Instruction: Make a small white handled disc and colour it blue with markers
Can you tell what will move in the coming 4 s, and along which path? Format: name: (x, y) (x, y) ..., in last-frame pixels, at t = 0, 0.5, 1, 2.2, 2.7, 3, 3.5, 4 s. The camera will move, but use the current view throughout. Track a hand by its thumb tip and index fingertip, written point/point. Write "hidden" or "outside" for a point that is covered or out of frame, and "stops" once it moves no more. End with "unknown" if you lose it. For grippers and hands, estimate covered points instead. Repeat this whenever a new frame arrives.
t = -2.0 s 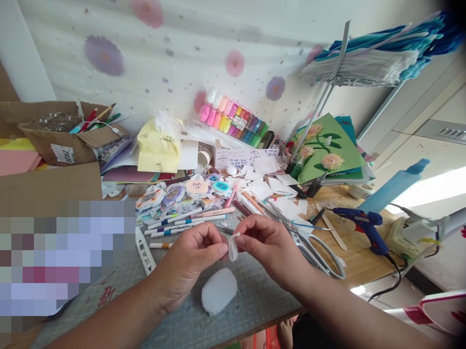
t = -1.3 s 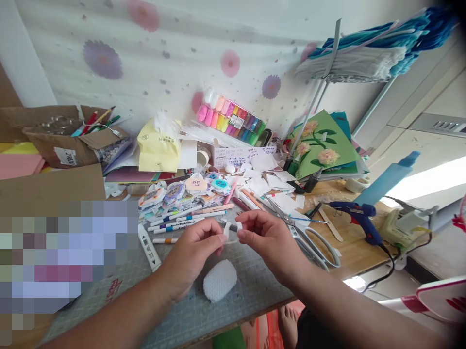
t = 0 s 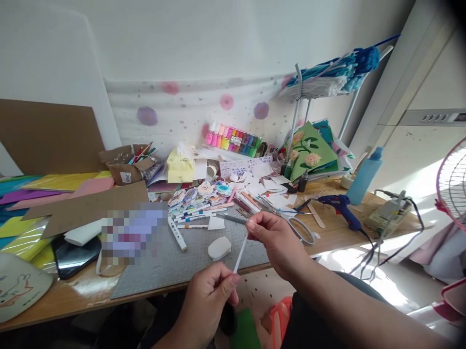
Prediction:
white textured disc: (219, 248) (221, 248) (229, 223) (217, 215) (223, 218) stops
thin white strip: (241, 251) (276, 251) (270, 239) (254, 239) stops
blue hot glue gun: (339, 206) (339, 206) (339, 206) (350, 190) (258, 212) (257, 215) (254, 213) (257, 220)
left hand: (235, 272)/(230, 294) (218, 249)/(229, 236) (228, 225)/(226, 222) (215, 214)/(214, 208) (220, 217)/(220, 213) (220, 218)/(221, 212) (214, 218)/(221, 210) (215, 218)/(221, 211)
right hand: (247, 222)/(253, 230) (263, 224)/(259, 227) (249, 217)/(255, 220) (340, 197)/(344, 202) (248, 222)/(252, 224) (249, 227)/(251, 226) (251, 225)/(252, 227) (256, 230)/(253, 227)

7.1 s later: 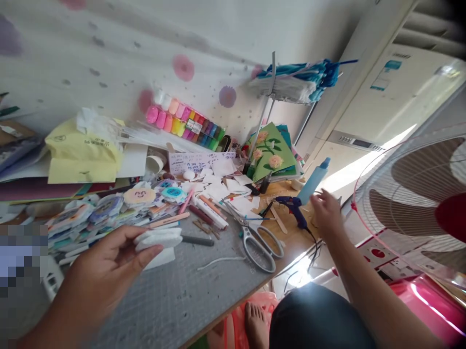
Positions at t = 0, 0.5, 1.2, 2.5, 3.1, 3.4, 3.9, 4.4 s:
white textured disc: (159, 238) (161, 245) (156, 246) (149, 243) (158, 240) (158, 243) stops
thin white strip: (221, 260) (202, 271) (179, 276) (158, 285) (142, 285) (147, 287) (157, 287) (157, 282)
thin blue paintbrush: (251, 219) (251, 219) (251, 219) (251, 219) (251, 219) (254, 220) (257, 202) hidden
left hand: (160, 246)/(152, 239) (161, 249)/(160, 245) (142, 253)/(149, 252) (147, 247)/(147, 243) (157, 244)/(151, 231) (157, 246)/(153, 236) (158, 251)/(156, 240) (155, 248)/(157, 241)
right hand: (311, 193)/(317, 188) (208, 269)/(205, 275) (154, 255)/(168, 269) (219, 214)/(210, 212) (261, 219)/(260, 223) (265, 225)/(253, 213) (251, 205)/(244, 202) (274, 236)/(238, 194)

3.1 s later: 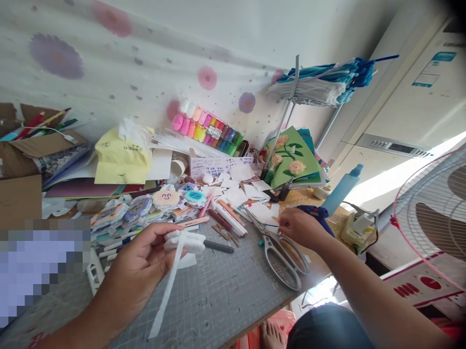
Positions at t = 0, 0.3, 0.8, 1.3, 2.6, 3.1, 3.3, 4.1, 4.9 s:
white textured disc: (185, 241) (185, 244) (187, 245) (186, 246) (188, 263) (180, 252) (179, 250) (194, 265) (188, 253)
thin white strip: (170, 284) (174, 286) (185, 288) (185, 282) (207, 308) (204, 297) (203, 295) (205, 238) (196, 227)
thin blue paintbrush: (273, 226) (278, 228) (287, 210) hidden (236, 249) (232, 236) (217, 248) (230, 221) (236, 230)
left hand: (185, 245)/(179, 232) (185, 248)/(180, 237) (187, 252)/(184, 241) (184, 249)/(185, 242) (193, 271)/(193, 262) (179, 256)/(185, 252) (179, 252)/(180, 249) (196, 272)/(191, 262) (186, 258)/(179, 250)
right hand: (283, 228)/(282, 231) (288, 234)/(274, 220) (276, 212)/(266, 208) (321, 253)/(272, 202) (214, 259)/(208, 265) (232, 243)/(225, 261) (196, 297)/(203, 293) (206, 243)/(219, 250) (238, 227)/(234, 239)

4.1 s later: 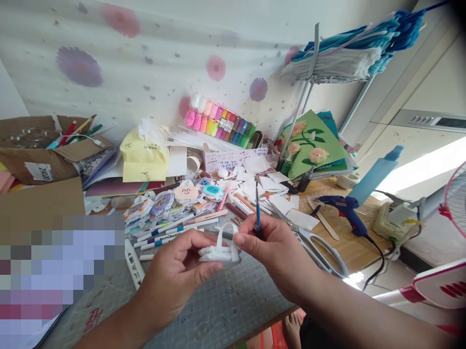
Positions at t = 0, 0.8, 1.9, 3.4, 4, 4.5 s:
white textured disc: (219, 255) (212, 244) (210, 245) (204, 250) (196, 257) (197, 251)
thin white strip: (226, 230) (215, 219) (204, 218) (200, 221) (194, 224) (196, 220)
thin blue paintbrush: (258, 212) (273, 223) (281, 236) (274, 236) (271, 261) (288, 224)
left hand: (222, 262)/(216, 253) (212, 248)/(203, 241) (206, 239)/(198, 240) (211, 241)/(208, 230) (203, 245)/(197, 241) (207, 238)/(203, 235)
right hand: (231, 234)/(244, 242) (264, 219)/(260, 230) (249, 239)/(246, 244) (241, 241)/(241, 242) (243, 262)/(232, 264) (266, 227)/(249, 232)

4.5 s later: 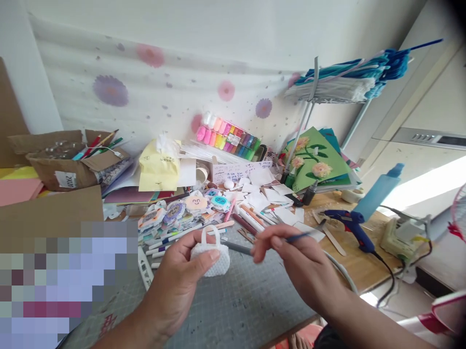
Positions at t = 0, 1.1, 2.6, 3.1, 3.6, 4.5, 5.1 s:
white textured disc: (211, 260) (227, 253) outside (204, 342) (235, 319) hidden hidden
thin white strip: (210, 230) (224, 226) (221, 299) (177, 289) (218, 277) hidden hidden
thin blue paintbrush: (297, 237) (278, 230) (278, 340) (254, 305) (260, 295) (243, 284) (248, 303)
left hand: (221, 247)/(215, 244) (233, 253)/(225, 253) outside/(222, 317) (207, 335)/(195, 304) (241, 317)/(230, 285) (266, 296)/(266, 293) (278, 306)/(272, 320)
right hand: (276, 238)/(260, 243) (249, 258)/(252, 254) outside (275, 322)/(269, 340) (280, 309)/(268, 314) (299, 321)/(287, 321) (310, 346)/outside

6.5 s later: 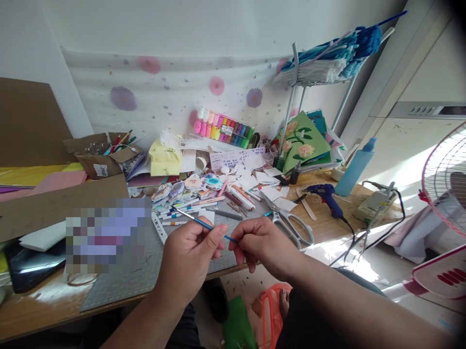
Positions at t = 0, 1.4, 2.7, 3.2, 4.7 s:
left hand: (224, 227)/(220, 242) (225, 228)/(219, 248) (212, 218)/(206, 239) (223, 225)/(216, 246) (226, 226)/(213, 248)
right hand: (244, 247)/(232, 252) (239, 248)/(233, 255) (251, 252)/(234, 250) (249, 255)/(240, 258) (250, 264)/(237, 266)

